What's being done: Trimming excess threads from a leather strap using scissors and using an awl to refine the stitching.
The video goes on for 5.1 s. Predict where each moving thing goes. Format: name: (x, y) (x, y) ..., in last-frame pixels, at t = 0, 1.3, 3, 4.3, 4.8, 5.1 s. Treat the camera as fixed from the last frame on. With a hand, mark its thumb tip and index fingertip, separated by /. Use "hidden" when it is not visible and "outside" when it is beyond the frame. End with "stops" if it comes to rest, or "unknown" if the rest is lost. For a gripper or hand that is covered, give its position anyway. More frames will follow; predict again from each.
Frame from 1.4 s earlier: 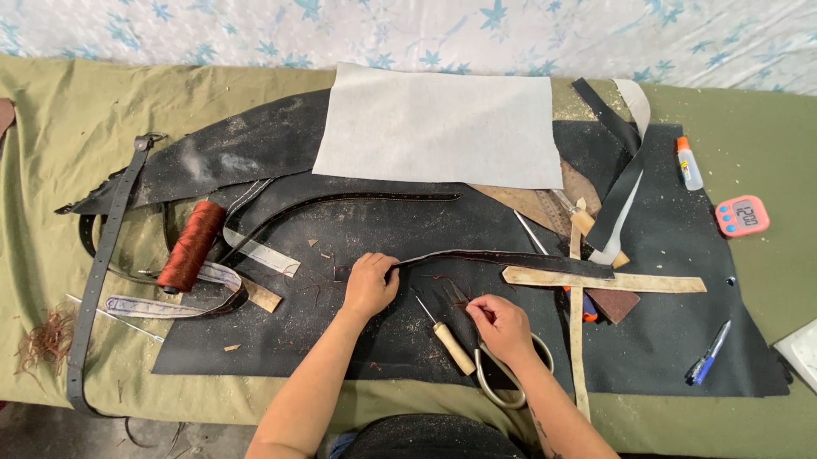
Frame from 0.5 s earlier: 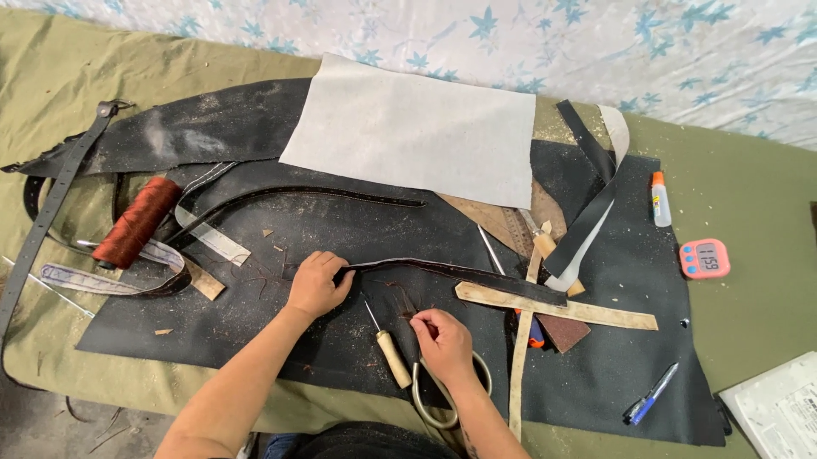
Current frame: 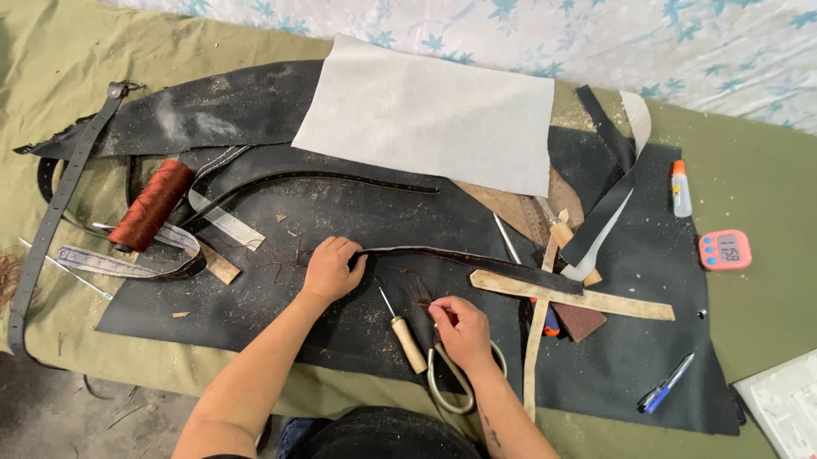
dark stitched leather strap: (444, 254) (427, 257) (431, 253) stops
reddish-brown stitching thread: (419, 286) (424, 289) (448, 282) stops

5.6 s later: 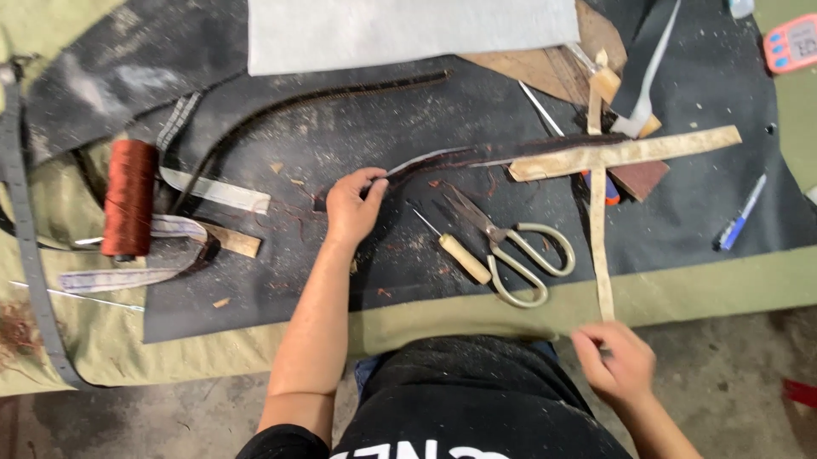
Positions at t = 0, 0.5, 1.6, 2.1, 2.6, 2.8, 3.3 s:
dark stitched leather strap: (467, 156) (463, 158) (459, 161) (459, 161) (452, 160) (450, 160) (433, 171)
wooden-handled awl: (454, 249) (454, 249) (645, 209) (531, 169) (603, 114) (575, 125) (579, 112)
reddish-brown stitching thread: (490, 182) (490, 182) (490, 182) (490, 182) (504, 153) (482, 164) (410, 213)
left hand: (383, 181)/(385, 175) (383, 198)/(385, 181) (383, 194)/(386, 178) (384, 195)/(387, 180) (380, 188)/(387, 173) (375, 185)/(382, 170) (361, 245)/(374, 247)
right hand: (577, 333)/(577, 338) (478, 287)/(487, 265) (616, 216)/(623, 213) (522, 184)/(538, 172) (563, 136)/(562, 147) (536, 150)/(537, 160) (535, 132)/(537, 137)

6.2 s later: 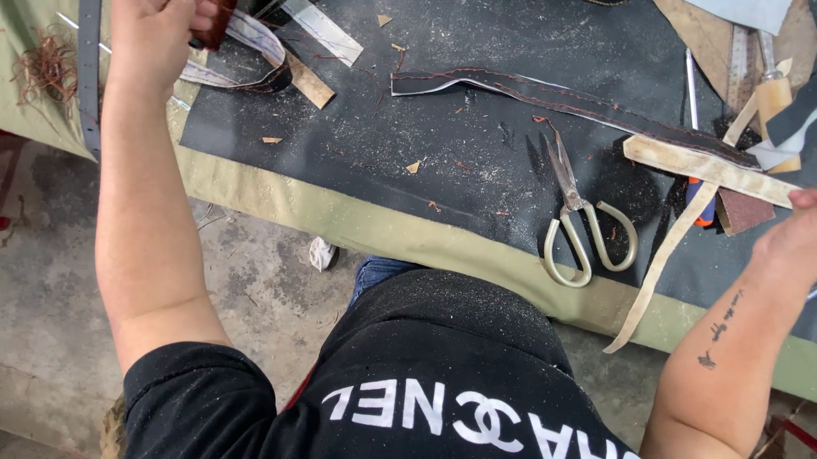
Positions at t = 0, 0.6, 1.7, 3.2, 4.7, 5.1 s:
dark stitched leather strap: (568, 101) (568, 101) (584, 112) (588, 107) (581, 107) (579, 107)
wooden-handled awl: hidden (797, 176) (512, 180) (499, 152) (485, 131) (490, 131)
left hand: outside (391, 83)/(395, 72) (477, 108)/(492, 74) (475, 90)/(484, 92) (470, 86)/(471, 84) (475, 89)/(472, 89)
right hand: outside/(806, 200) (756, 155)/(774, 164) (503, 195)/(505, 178) (497, 168)/(501, 143) (485, 146)/(490, 116) (501, 135)/(483, 114)

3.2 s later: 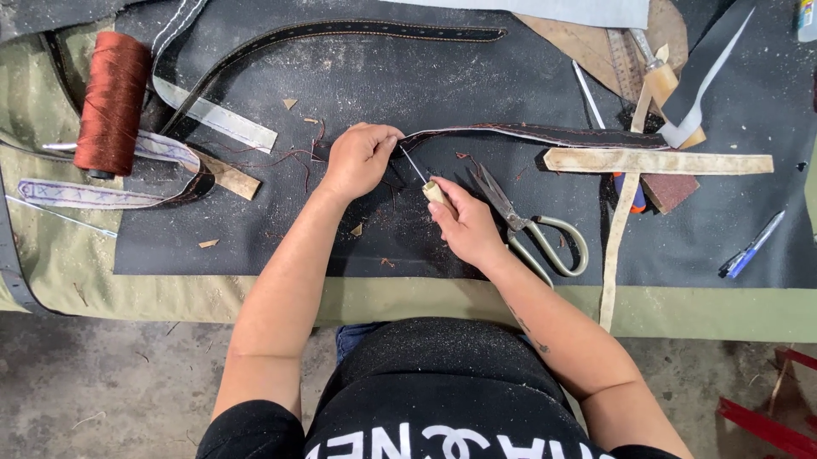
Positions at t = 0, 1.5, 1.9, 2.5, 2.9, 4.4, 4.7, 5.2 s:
dark stitched leather strap: (500, 129) (494, 130) (492, 131) (495, 133) (492, 135) (492, 138) (493, 143) (493, 146)
wooden-handled awl: (431, 190) (413, 174) (417, 173) stops
left hand: (392, 141)/(401, 139) (386, 137)/(385, 137) (391, 140)/(387, 141) (399, 143)/(397, 124) (388, 135)/(392, 129) (399, 137)/(399, 137) (391, 136)/(395, 141) (390, 135)/(390, 130)
right hand: (434, 206)/(432, 181) (417, 189)/(413, 159) (428, 176)/(407, 159) (422, 179)/(415, 156) stops

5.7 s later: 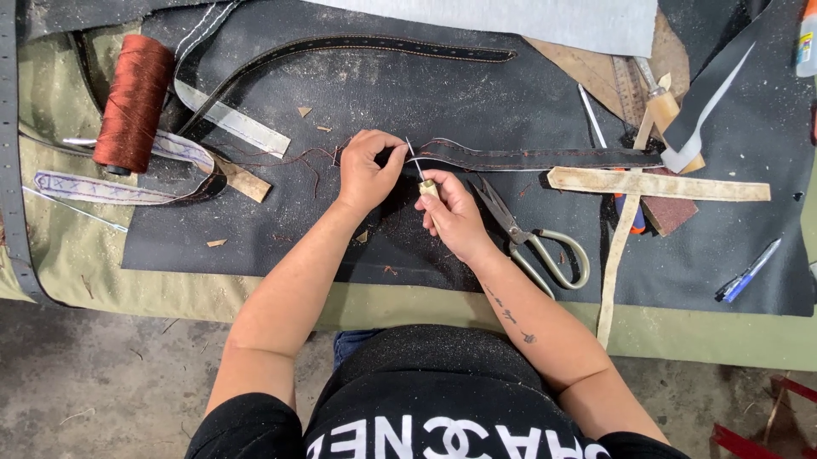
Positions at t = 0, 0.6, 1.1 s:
left hand: (402, 145)/(406, 147) (423, 164)/(403, 141) (413, 154)/(410, 151)

